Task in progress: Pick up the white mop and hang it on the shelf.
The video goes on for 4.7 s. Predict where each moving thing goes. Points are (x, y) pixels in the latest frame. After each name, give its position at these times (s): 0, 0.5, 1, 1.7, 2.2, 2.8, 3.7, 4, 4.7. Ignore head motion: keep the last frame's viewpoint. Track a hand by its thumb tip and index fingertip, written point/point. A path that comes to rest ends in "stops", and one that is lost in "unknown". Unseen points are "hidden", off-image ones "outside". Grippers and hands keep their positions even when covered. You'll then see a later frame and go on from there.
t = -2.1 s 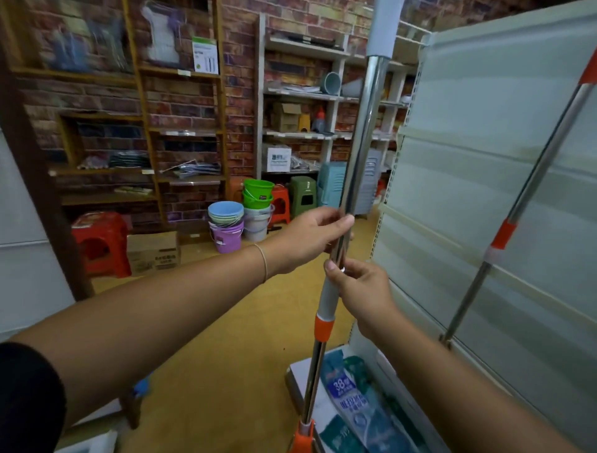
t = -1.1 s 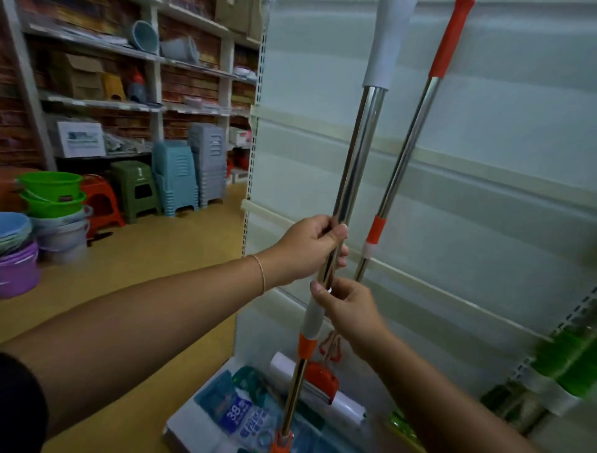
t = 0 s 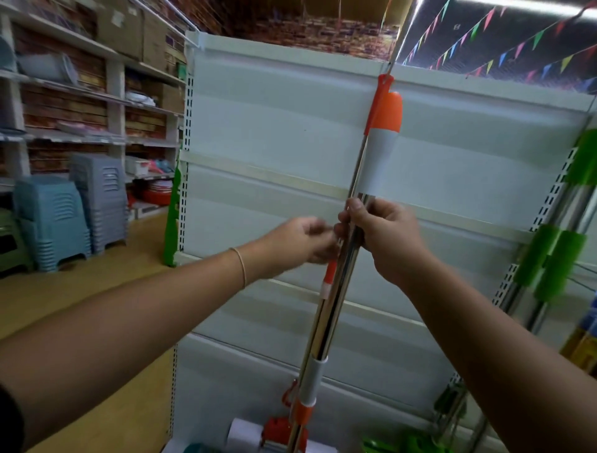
white mop with orange trim: (312, 381) (335, 376) (337, 351) (334, 300) (339, 294) (344, 289) (343, 292) (343, 293) (335, 304)
left hand: (336, 236)/(340, 242) (391, 148)/(379, 157) (405, 105)/(397, 113) (414, 28)/(409, 46) (399, 73)/(394, 89) (392, 87)/(389, 105) (380, 129)/(376, 138) (375, 155)/(373, 165) (380, 275)/(378, 278)
right hand: (351, 203)/(344, 212) (355, 194)/(349, 202) (365, 168)/(365, 177) (370, 91)/(369, 122) (365, 123)/(365, 145) (367, 135)/(375, 147) (346, 200)/(351, 205) (346, 199)/(353, 207) (362, 281)/(381, 284)

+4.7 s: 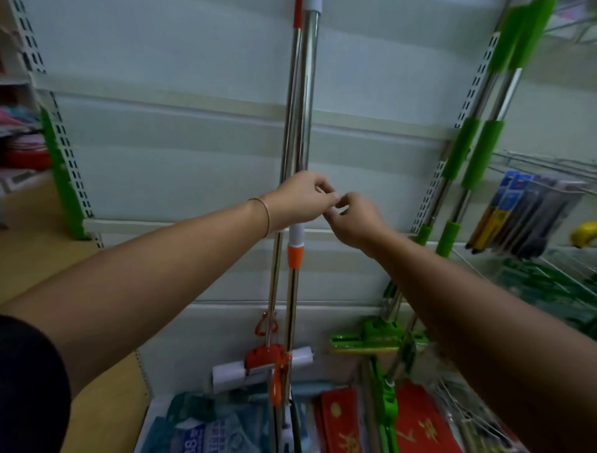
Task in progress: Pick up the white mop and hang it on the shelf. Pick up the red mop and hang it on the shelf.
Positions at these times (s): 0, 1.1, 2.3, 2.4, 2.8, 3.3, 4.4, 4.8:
left hand: (339, 193)/(336, 196) outside outside outside outside outside unknown
right hand: (321, 204)/(337, 203) outside outside outside outside outside unknown

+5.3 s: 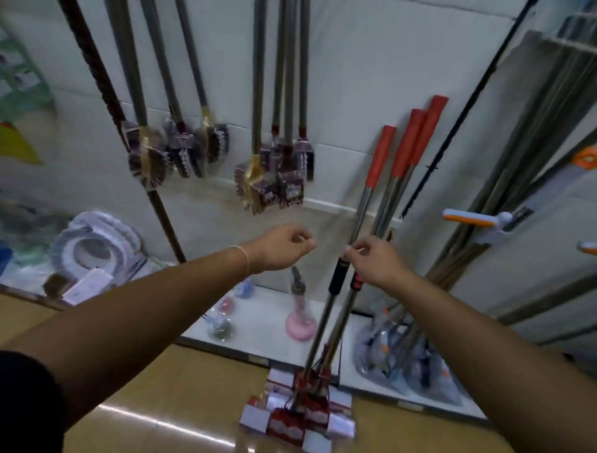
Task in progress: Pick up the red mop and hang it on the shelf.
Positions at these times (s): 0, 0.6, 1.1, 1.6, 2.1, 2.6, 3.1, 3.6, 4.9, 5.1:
red mop with black grip: (339, 276) (339, 276) (340, 280) (337, 296) (334, 327) (327, 372) (341, 370) (448, 400) hidden hidden
left hand: (317, 239)/(314, 245) (334, 275)/(332, 274) (340, 283)/(342, 281) (336, 303)/(337, 296) (333, 333)/(338, 326) (328, 384)/(332, 369) (344, 382)/(349, 375) (456, 419)/(447, 406) unknown
right hand: (344, 245)/(349, 255) (347, 273)/(352, 275) (336, 272)/(339, 272) (333, 294)/(337, 289) (330, 326)/(330, 315) (323, 374)/(322, 359) (340, 366)/(338, 355) (452, 392)/(449, 386) unknown

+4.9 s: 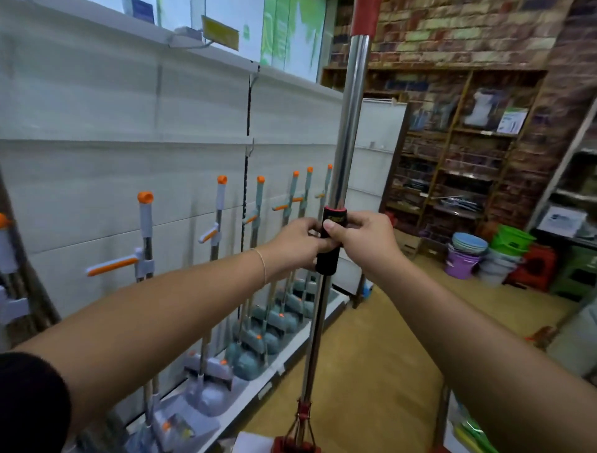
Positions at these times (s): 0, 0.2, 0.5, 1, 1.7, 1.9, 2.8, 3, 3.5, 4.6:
red mop with black grip: (330, 241) (355, 236) (375, 236) (392, 219) (412, 216) (424, 215) (449, 209) (451, 206) (460, 200) (509, 200)
left hand: (337, 240)/(332, 233) (362, 234)/(357, 229) (382, 236)/(379, 232) (392, 216)/(396, 212) (427, 185)/(428, 189) (438, 187)/(440, 192) (463, 189)/(465, 191) (466, 187)/(467, 190) (482, 186)/(482, 189) (541, 171)/(544, 177)
right hand: (325, 223)/(325, 218) (352, 219)/(353, 211) (373, 223)/(373, 217) (392, 209)/(392, 204) (413, 211)/(414, 207) (425, 211)/(426, 209) (461, 199)/(466, 202) (473, 188)/(474, 189) (501, 154)/(497, 161) (537, 160)/(537, 161)

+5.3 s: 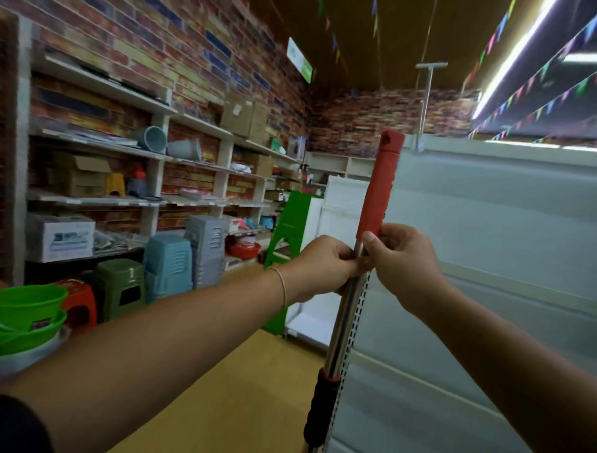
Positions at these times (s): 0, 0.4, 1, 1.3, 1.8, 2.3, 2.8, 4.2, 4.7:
red mop with black grip: (322, 407) (338, 370) (367, 341) (376, 335) (368, 336) (370, 327) (383, 322) (376, 327) (376, 327)
left hand: (372, 259)/(362, 273) (400, 239)/(384, 251) (403, 215)/(392, 225) (410, 213)/(401, 222) (400, 221)/(395, 231) (398, 219)/(395, 228) (402, 217)/(400, 227) (379, 287)/(378, 295) (441, 294)/(430, 309)
right hand: (365, 228)/(360, 237) (381, 196)/(383, 212) (394, 173)/(389, 183) (400, 171)/(396, 183) (395, 184)/(393, 197) (395, 189)/(395, 199) (398, 193)/(399, 202) (385, 291)/(393, 307) (466, 303)/(472, 319)

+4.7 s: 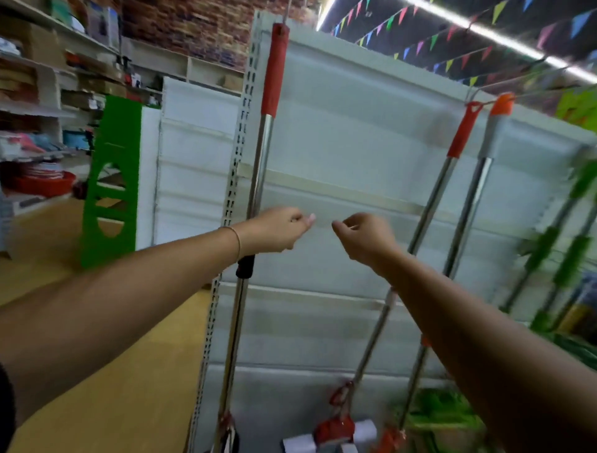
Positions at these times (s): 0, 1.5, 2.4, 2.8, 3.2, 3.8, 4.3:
left hand: (315, 214)/(303, 231) outside outside outside outside outside outside
right hand: (334, 220)/(337, 233) outside outside outside outside outside outside

